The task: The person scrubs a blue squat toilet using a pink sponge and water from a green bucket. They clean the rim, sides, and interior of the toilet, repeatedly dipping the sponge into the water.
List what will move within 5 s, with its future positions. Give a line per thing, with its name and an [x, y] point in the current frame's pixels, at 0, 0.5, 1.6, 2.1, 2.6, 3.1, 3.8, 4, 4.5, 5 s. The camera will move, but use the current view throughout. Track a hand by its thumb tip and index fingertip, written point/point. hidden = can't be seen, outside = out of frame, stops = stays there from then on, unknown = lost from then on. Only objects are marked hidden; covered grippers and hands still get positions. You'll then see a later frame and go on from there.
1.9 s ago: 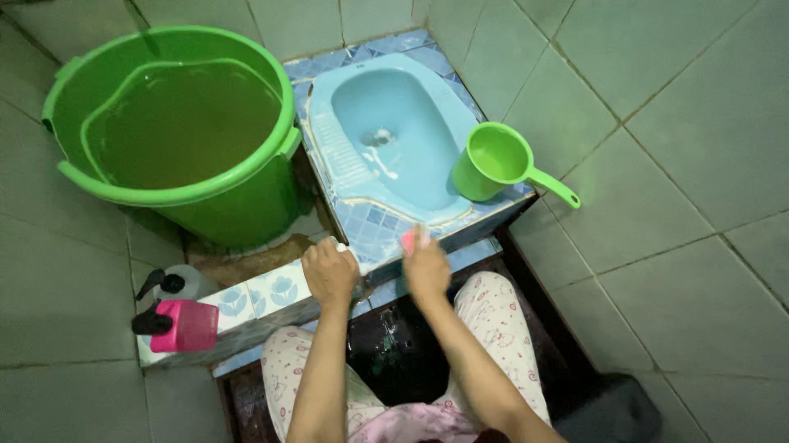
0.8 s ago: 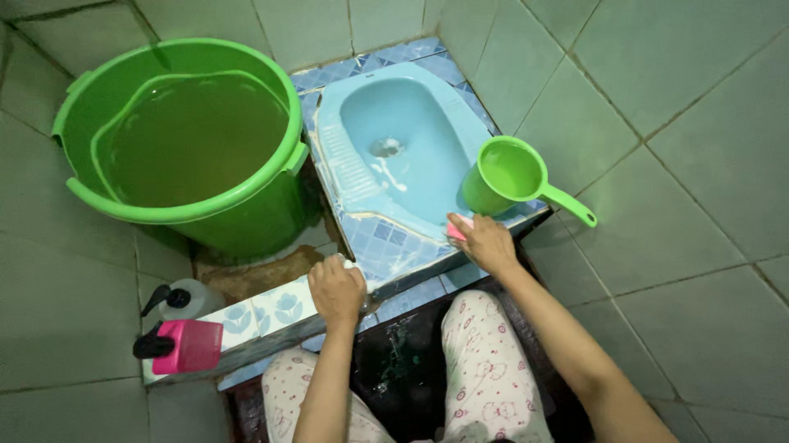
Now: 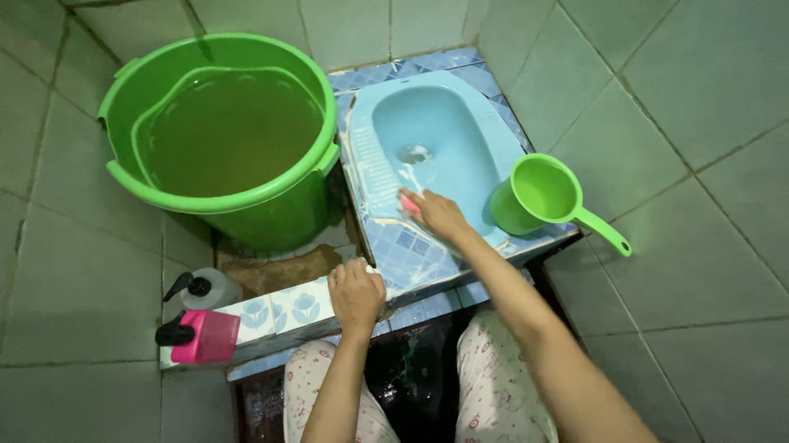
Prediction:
pink scrub brush: [409, 204] [433, 225] [413, 231] [372, 232] [364, 225] [414, 264] [552, 293] [569, 283] [555, 276] [519, 269]
green water dipper with handle: [541, 196] [541, 196] [541, 196] [541, 196] [541, 196] [541, 196] [541, 196] [547, 198] [506, 193] [403, 223]
left hand: [370, 273]/[362, 263] [371, 270]/[365, 264] [369, 266]/[363, 258] [361, 267]/[354, 258] [359, 257]/[351, 248] [407, 230]/[402, 218] [564, 199]/[565, 227] [561, 194]/[588, 199] [498, 194]/[507, 204] [391, 233]/[394, 247]
right hand: [406, 213]/[400, 188] [430, 237]/[422, 215] [410, 252]/[404, 220] [373, 246]/[367, 221] [360, 237]/[358, 210] [412, 270]/[418, 261] [553, 269]/[557, 260] [574, 263]/[568, 263] [566, 261]/[549, 260] [527, 252]/[515, 250]

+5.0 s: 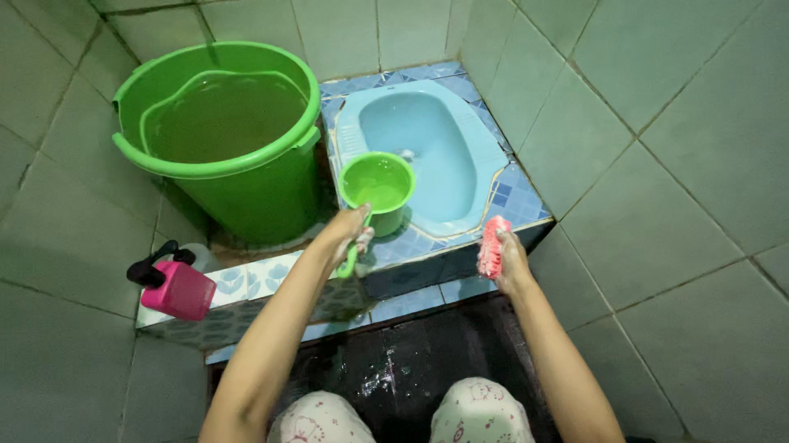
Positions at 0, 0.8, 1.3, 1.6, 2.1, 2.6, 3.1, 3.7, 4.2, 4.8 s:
pink scrub brush: [493, 247] [458, 230] [477, 189] [488, 206] [504, 190] [529, 175] [522, 165] [503, 177] [503, 196] [504, 192]
left hand: [368, 204]/[371, 219] [366, 185]/[357, 189] [480, 147]/[478, 144] [475, 217]/[466, 216] [479, 243]/[469, 208] [482, 237]/[472, 206] [482, 240]/[472, 206] [482, 237]/[472, 208] [483, 233]/[473, 202] [485, 226]/[478, 197]
right hand: [499, 230]/[490, 230] [467, 214]/[450, 217] [477, 154]/[462, 159] [483, 216]/[494, 197] [496, 196]/[507, 183] [525, 185]/[534, 165] [518, 174]/[527, 155] [495, 188]/[509, 171] [499, 204]/[510, 183] [500, 208]/[510, 181]

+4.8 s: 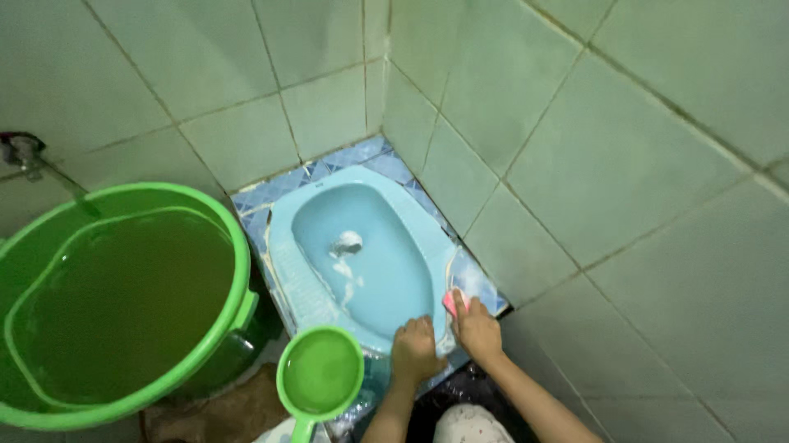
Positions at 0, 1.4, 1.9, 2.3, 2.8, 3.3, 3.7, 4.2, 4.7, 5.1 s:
pink scrub brush: [454, 303] [465, 285] [461, 277] [461, 264] [471, 268] [474, 290] [439, 271] [421, 235] [416, 222] [420, 233]
left hand: [444, 354]/[430, 322] [451, 371]/[429, 331] [455, 375]/[433, 343] [458, 372]/[432, 343] [465, 364]/[429, 341] [464, 359]/[431, 340] [444, 299]/[430, 281] [450, 306]/[428, 283] [457, 348]/[429, 309] [432, 329]/[416, 311]
right hand: [453, 320]/[457, 290] [459, 301]/[472, 272] [457, 294]/[465, 267] [464, 276]/[464, 257] [472, 280]/[473, 258] [478, 298]/[478, 280] [441, 280]/[435, 258] [419, 246]/[413, 226] [415, 230]/[409, 213] [415, 238]/[410, 225]

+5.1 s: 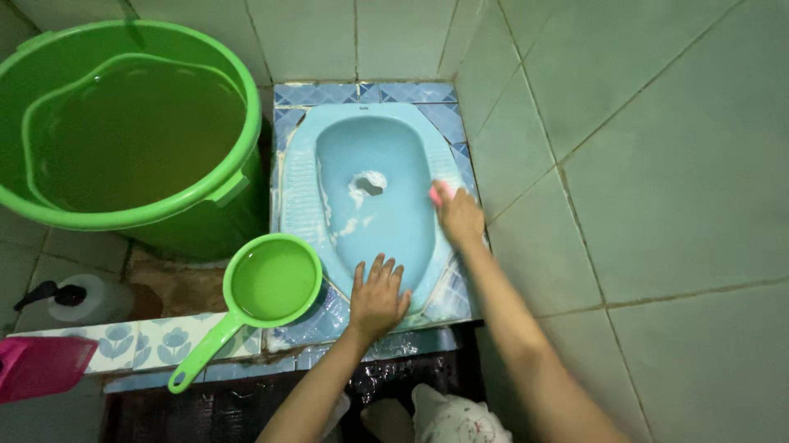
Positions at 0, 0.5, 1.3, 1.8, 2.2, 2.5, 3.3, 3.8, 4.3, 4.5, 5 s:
pink scrub brush: [440, 194] [449, 212] [436, 173] [429, 206] [427, 153] [441, 214] [439, 247] [466, 220] [449, 245] [460, 225] [468, 175]
left hand: [406, 291]/[398, 266] [386, 278]/[384, 263] [391, 281]/[390, 266] [390, 280]/[389, 266] [389, 278]/[388, 265] [390, 279]/[389, 264] [384, 279]/[384, 264] [384, 278]/[383, 262] [442, 270]/[436, 240] [461, 249]/[461, 223] [470, 193]/[472, 173]
right hand: [433, 198]/[434, 183] [443, 220]/[452, 201] [433, 182]/[435, 162] [434, 215]/[425, 194] [425, 167]/[421, 144] [436, 228]/[437, 206] [438, 248]/[444, 229] [448, 228]/[462, 215] [453, 246]/[456, 231] [473, 256]/[471, 240] [467, 268]/[472, 247]

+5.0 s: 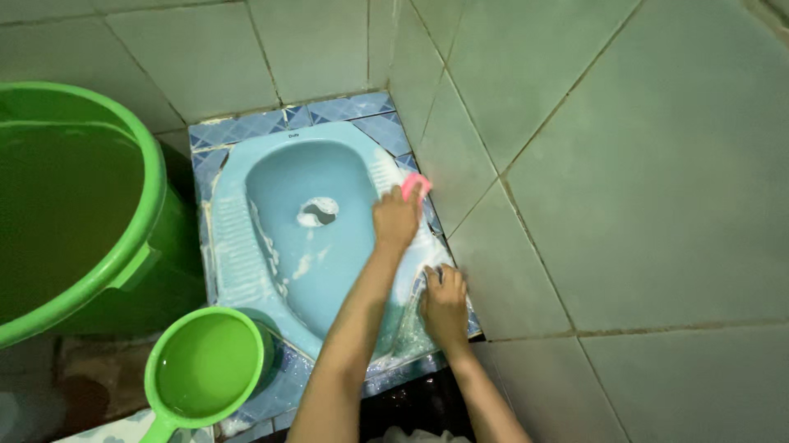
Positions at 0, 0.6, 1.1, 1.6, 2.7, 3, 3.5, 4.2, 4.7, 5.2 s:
pink scrub brush: [414, 188] [409, 177] [408, 171] [410, 180] [424, 216] [413, 186] [380, 268] [442, 284] [397, 241] [383, 280]
left hand: [420, 208]/[418, 186] [421, 192]/[414, 170] [412, 183]/[412, 162] [414, 195]/[414, 170] [430, 231]/[432, 206] [418, 198]/[417, 173] [387, 288]/[373, 257] [365, 333]/[354, 326] [343, 360]/[329, 350] [343, 373]/[329, 342]
right hand: [428, 293]/[429, 269] [426, 293]/[429, 268] [428, 293]/[428, 272] [429, 292]/[428, 272] [431, 293]/[432, 275] [433, 291]/[431, 276] [436, 285]/[434, 273] [422, 292]/[447, 274] [389, 252]/[390, 226] [379, 290]/[377, 264]

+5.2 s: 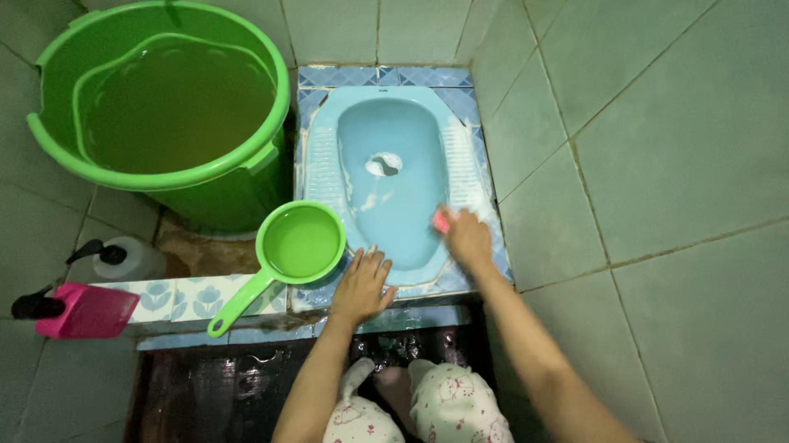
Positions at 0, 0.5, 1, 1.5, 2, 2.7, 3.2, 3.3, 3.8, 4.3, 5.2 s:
pink scrub brush: [441, 221] [395, 280] [382, 280] [378, 277] [399, 286] [409, 270] [415, 220] [418, 217] [452, 184] [466, 151] [462, 177]
left hand: [394, 288]/[387, 261] [374, 286]/[375, 262] [377, 284]/[373, 264] [372, 285]/[370, 265] [373, 282]/[372, 260] [374, 277]/[372, 255] [376, 275]/[374, 253] [375, 275]/[373, 252] [376, 275]/[374, 255] [384, 274]/[376, 249] [417, 253]/[407, 227]
right hand: [437, 229]/[440, 207] [397, 292]/[391, 271] [379, 294]/[370, 278] [379, 292]/[377, 281] [401, 292]/[395, 273] [403, 278]/[404, 259] [411, 224]/[416, 199] [405, 222]/[417, 204] [441, 187]/[465, 179] [458, 156]/[472, 140] [454, 182]/[469, 162]

